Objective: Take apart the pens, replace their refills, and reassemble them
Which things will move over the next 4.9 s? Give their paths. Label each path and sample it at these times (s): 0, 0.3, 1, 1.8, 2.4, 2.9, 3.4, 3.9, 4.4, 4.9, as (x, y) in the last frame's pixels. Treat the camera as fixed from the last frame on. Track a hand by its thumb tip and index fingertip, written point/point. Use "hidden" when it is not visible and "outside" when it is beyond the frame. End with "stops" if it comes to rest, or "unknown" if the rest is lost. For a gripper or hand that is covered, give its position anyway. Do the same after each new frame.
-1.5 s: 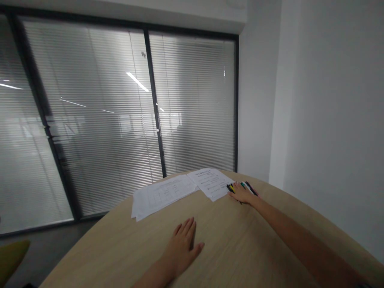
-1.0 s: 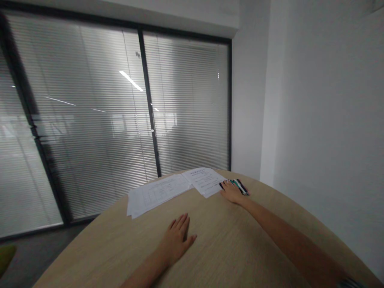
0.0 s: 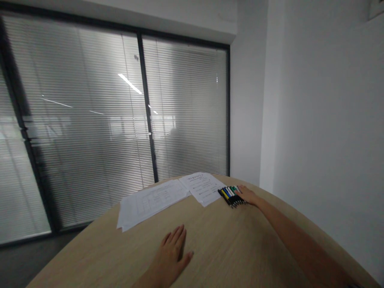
right hand: (236, 192)/(236, 188) (235, 193)/(234, 189) (225, 210)/(219, 197) (237, 205)/(232, 195) (248, 204)/(241, 196) (246, 202)/(240, 193) (235, 189)/(233, 187) (236, 195)/(233, 190) (235, 195)/(233, 189) (229, 196)/(227, 189)

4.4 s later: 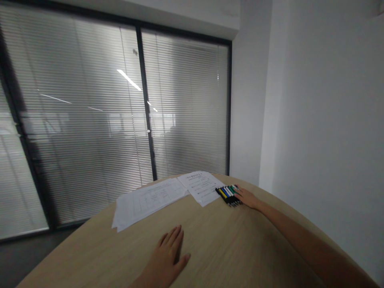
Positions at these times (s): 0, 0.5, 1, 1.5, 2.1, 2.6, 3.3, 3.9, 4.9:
right hand: (234, 195)/(232, 189) (228, 196)/(226, 189) (209, 225)/(206, 214) (208, 227)/(206, 216) (209, 228)/(205, 217) (209, 228)/(205, 217) (209, 228)/(205, 217) (209, 228)/(206, 216) (225, 196)/(230, 188)

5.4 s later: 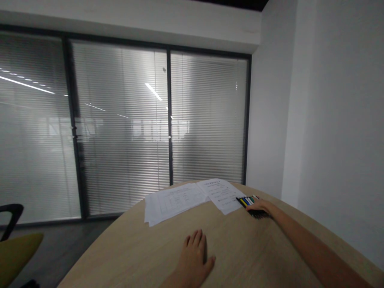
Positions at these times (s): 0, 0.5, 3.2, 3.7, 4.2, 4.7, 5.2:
bunch of colored pens: (253, 206) (253, 206) (240, 268) (238, 273) (237, 277) (231, 272) (213, 262)
left hand: (212, 257)/(206, 236) (213, 258)/(206, 236) outside/(240, 243) outside/(234, 244) outside/(231, 250) (238, 286)/(234, 261) (221, 262)/(224, 254)
right hand: (249, 203)/(250, 201) (247, 209)/(248, 198) (226, 287)/(221, 262) unknown

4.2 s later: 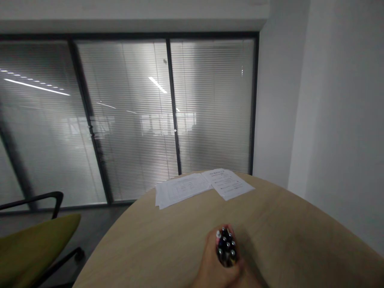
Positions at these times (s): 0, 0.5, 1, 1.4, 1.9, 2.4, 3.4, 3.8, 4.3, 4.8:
bunch of colored pens: (226, 246) (220, 242) (206, 235) (168, 213) (159, 212) (161, 214) (162, 215) stops
left hand: (238, 266)/(226, 228) (228, 253)/(226, 236) (216, 236)/(219, 230) (172, 215)/(178, 207) (164, 216)/(169, 204) (172, 218)/(171, 206) (172, 213)/(170, 202) (163, 206)/(167, 199) (168, 210)/(169, 199) (170, 214)/(173, 213)

